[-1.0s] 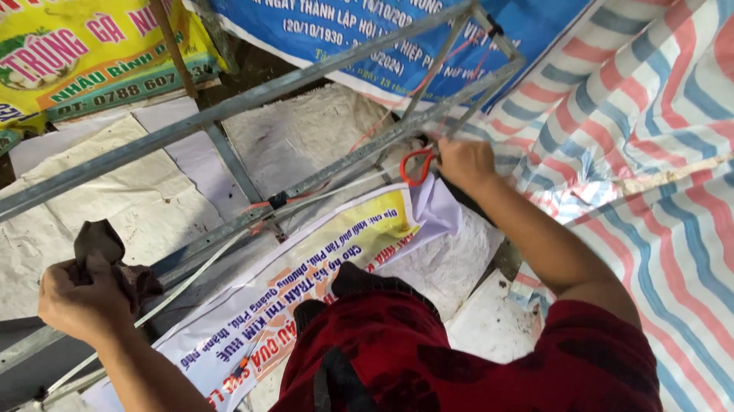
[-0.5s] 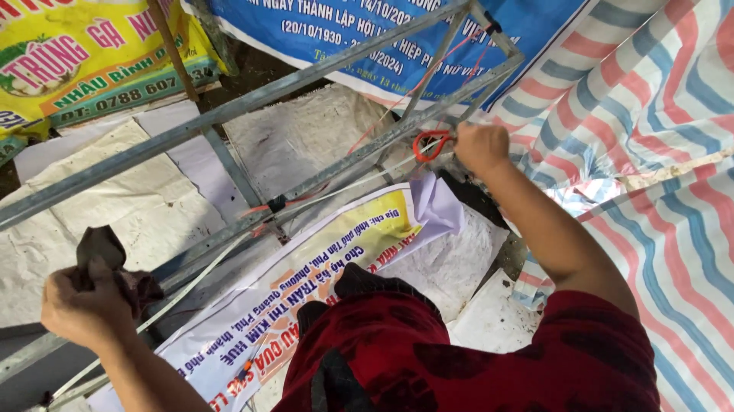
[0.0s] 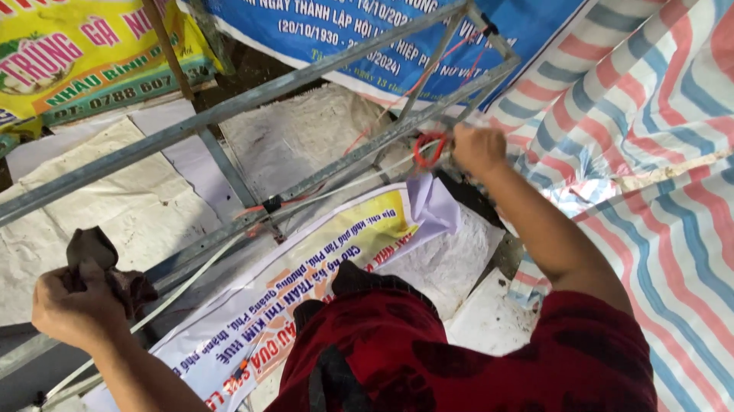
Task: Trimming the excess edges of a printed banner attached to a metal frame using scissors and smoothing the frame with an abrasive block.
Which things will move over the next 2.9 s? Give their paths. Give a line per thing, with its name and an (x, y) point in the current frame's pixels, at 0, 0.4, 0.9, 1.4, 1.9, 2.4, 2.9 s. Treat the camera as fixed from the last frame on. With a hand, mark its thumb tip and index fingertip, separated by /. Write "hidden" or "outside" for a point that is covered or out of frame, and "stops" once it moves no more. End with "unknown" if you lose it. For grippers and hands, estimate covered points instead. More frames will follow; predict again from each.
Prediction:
red-handled scissors: (437, 147) (442, 129) (436, 151) (442, 136) (441, 136) (458, 132) (434, 160)
right hand: (448, 142)/(467, 141) (453, 134)/(470, 134) (451, 135)/(465, 135) (452, 135)/(468, 132) (453, 133)/(467, 128) (461, 135)/(479, 129) (443, 148)/(454, 143)

